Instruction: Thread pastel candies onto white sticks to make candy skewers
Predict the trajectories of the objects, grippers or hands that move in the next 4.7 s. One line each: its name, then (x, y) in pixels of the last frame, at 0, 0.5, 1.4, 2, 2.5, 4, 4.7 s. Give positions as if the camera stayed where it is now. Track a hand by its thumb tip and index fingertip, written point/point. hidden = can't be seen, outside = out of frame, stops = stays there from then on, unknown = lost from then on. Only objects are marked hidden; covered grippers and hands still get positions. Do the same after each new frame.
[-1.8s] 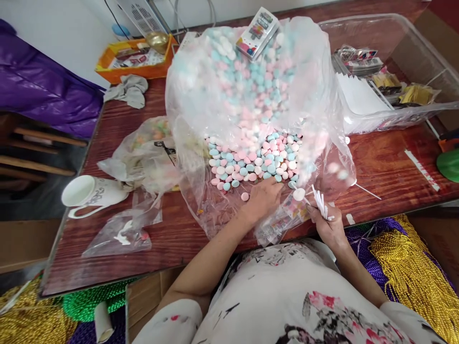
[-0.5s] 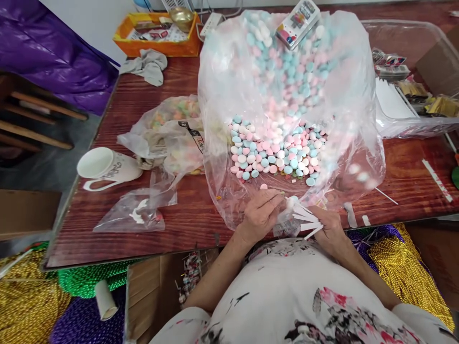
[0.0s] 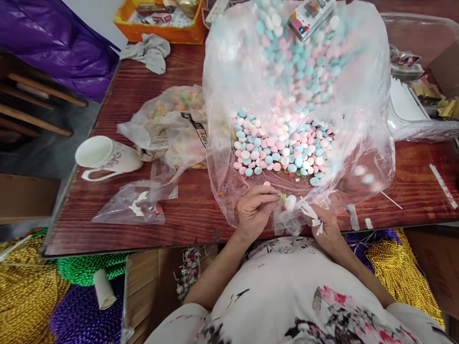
bunch of white sticks: (311, 215) (310, 215) (304, 213) (312, 205) (324, 208) (318, 210) (294, 220)
white skewer stick with white candy: (290, 203) (285, 200) (281, 202) (289, 196) (297, 194) (299, 200) (275, 207)
small green ring candy: (283, 198) (280, 195) (274, 195) (285, 191) (294, 188) (294, 194) (271, 203)
left hand: (280, 201)/(281, 200) (286, 211)/(280, 194) (279, 199)/(276, 190) (278, 202)/(283, 185) (267, 158)/(264, 160) (253, 188)/(257, 181) (257, 194)/(258, 184)
right hand: (306, 217)/(298, 220) (298, 215)/(294, 222) (296, 218)/(293, 227) (301, 211)/(297, 215) (312, 210)/(305, 210) (314, 218)/(304, 215) (299, 223)/(286, 224)

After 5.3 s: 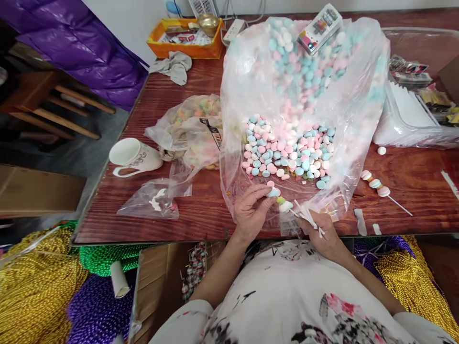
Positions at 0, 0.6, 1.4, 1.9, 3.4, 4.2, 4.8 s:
bunch of white sticks: (309, 218) (305, 218) (316, 215) (359, 211) (323, 228) (332, 207) (323, 224)
white skewer stick with white candy: (285, 205) (286, 203) (302, 208) (336, 201) (311, 215) (317, 203) (308, 210)
small green ring candy: (280, 201) (283, 199) (313, 199) (335, 198) hidden (315, 201) hidden
blue and white round candy: (273, 193) (280, 191) (300, 206) (332, 193) (306, 211) (313, 196) (304, 205)
small green ring candy: hidden hidden hidden hidden (302, 208) (309, 192) (299, 203)
left hand: (274, 198)/(273, 192) (276, 203)/(287, 195) (297, 215)/(304, 199) (303, 182)/(299, 183) (302, 210)/(304, 206) (247, 172)/(249, 170) (245, 177)/(248, 178)
right hand: (303, 222)/(298, 229) (301, 217)/(295, 227) (304, 215)/(300, 222) (338, 208)/(333, 200) (315, 224)/(307, 219) (321, 211)/(317, 213) (318, 220)/(311, 218)

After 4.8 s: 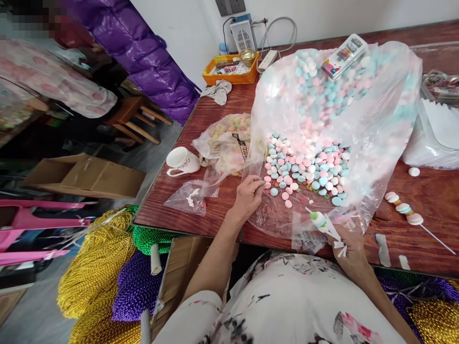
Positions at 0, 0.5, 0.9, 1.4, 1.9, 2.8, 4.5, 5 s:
bunch of white sticks: (336, 242) (335, 246) (330, 245) (324, 244) (321, 243) (323, 244) outside outside
white skewer stick with white candy: (322, 225) (320, 228) (317, 228) (312, 228) (310, 225) (310, 226) (424, 206) (422, 211)
small green ring candy: hidden hidden hidden hidden hidden (307, 222) (420, 200) (418, 206)
blue and white round candy: (318, 219) (316, 223) (311, 223) (306, 223) (303, 220) (302, 218) (415, 196) (414, 200)
small green ring candy: (313, 216) (312, 219) (307, 219) (301, 220) (298, 216) (296, 213) (411, 190) (410, 194)
blue and pink round candy: hidden (269, 188) (270, 187) (271, 186) (286, 204) (292, 205) (407, 185) (406, 189)
white and pink round candy: (414, 172) (414, 172) (414, 172) (414, 172) (414, 172) (414, 172) (414, 172) (394, 182)
left hand: (264, 185)/(267, 186) (270, 191)/(270, 185) (266, 188)/(272, 185) (271, 188)/(274, 181) (290, 212)/(285, 199) (290, 212)/(294, 210) (289, 209)/(295, 203) (434, 180)/(426, 183)
right hand: (331, 237)/(325, 233) (328, 240)/(322, 237) (325, 241)/(318, 237) (322, 240)/(315, 241) (320, 237)/(316, 243) (316, 236)/(316, 245) outside/(445, 225) (426, 234)/(410, 220)

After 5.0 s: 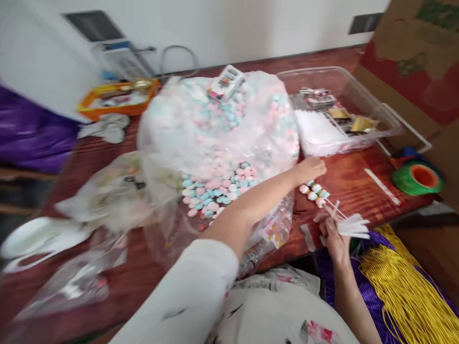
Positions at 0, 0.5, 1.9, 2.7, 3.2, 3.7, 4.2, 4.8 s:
bunch of white sticks: (351, 227) (358, 232) (267, 278) (248, 278) (266, 271) (268, 257) (298, 242) (260, 256)
white and pink round candy: (294, 183) (270, 206) (210, 248) (202, 251) (197, 258) (225, 267) (274, 231) (251, 242)
thin white stick: hidden (342, 207) (243, 253) (226, 259) (224, 264) (229, 254) (274, 228) (243, 236)
left hand: (325, 171)/(323, 174) (266, 215)/(279, 205) (213, 251)/(214, 240) (206, 259)/(203, 256) (209, 263)/(201, 250) (234, 284)/(231, 264) (243, 212)/(245, 208) (220, 234)/(221, 231)
right hand: (327, 217)/(319, 208) (330, 219)/(328, 212) (254, 275)/(249, 259) (241, 276)/(226, 266) (241, 274)/(234, 265) (243, 267)/(239, 265) (275, 239)/(275, 242) (265, 255)/(254, 251)

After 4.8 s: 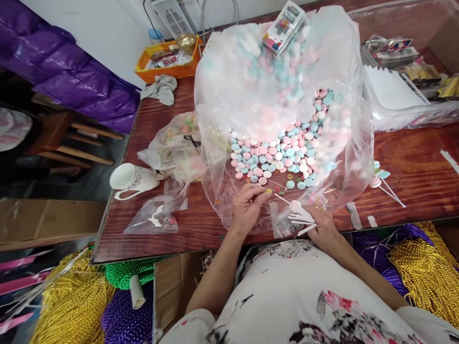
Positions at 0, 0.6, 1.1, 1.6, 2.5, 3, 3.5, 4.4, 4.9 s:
bunch of white sticks: (303, 221) (296, 229) (310, 231) hidden hidden hidden (359, 216) (356, 220) (346, 218)
white and pink round candy: (295, 206) (286, 212) (294, 220) hidden hidden hidden (333, 201) (332, 202) (322, 203)
thin white stick: (285, 201) (279, 209) (283, 217) hidden hidden hidden (329, 192) (328, 197) (317, 196)
small yellow ring candy: (269, 191) (263, 203) (288, 220) hidden hidden hidden (330, 196) (328, 198) (318, 199)
left hand: (269, 194)/(269, 191) (264, 213)/(266, 205) (290, 224)/(292, 219) (244, 182)/(247, 183) (223, 274)/(237, 274) unknown
right hand: (308, 221)/(296, 216) (299, 226)/(287, 221) (293, 227)/(287, 226) unknown

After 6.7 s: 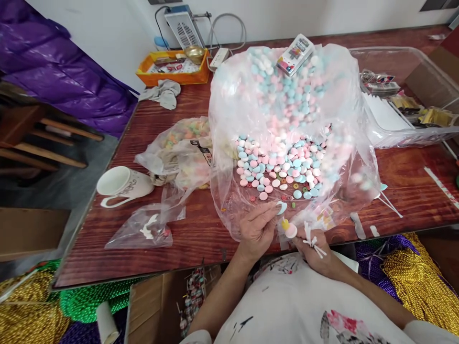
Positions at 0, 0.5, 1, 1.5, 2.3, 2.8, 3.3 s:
bunch of white sticks: (313, 241) (310, 233) (311, 225) (338, 211) (316, 225) (325, 232) (358, 209)
white and pink round candy: (290, 230) (294, 222) (292, 220) (319, 209) (301, 221) (301, 224) (331, 206)
thin white stick: (286, 224) (287, 218) (285, 216) (315, 204) (294, 217) (295, 220) (328, 200)
small yellow ring candy: (285, 225) (288, 219) (286, 217) (315, 204) (295, 218) (295, 220) (328, 201)
light blue round candy: (282, 207) (272, 208) (274, 205) (288, 198) (283, 207) (292, 214) (326, 195)
left hand: (278, 217)/(282, 208) (278, 213)/(277, 206) (275, 212)/(276, 200) (289, 204)/(295, 195) (278, 215)/(283, 202) (294, 229)/(294, 210) (254, 201)/(256, 199)
right hand: (294, 239)/(298, 252) (303, 232)/(301, 241) (296, 228)/(299, 240) (320, 219)/(321, 230) (307, 230)/(311, 243) (302, 232)/(308, 245) (327, 212)/(324, 216)

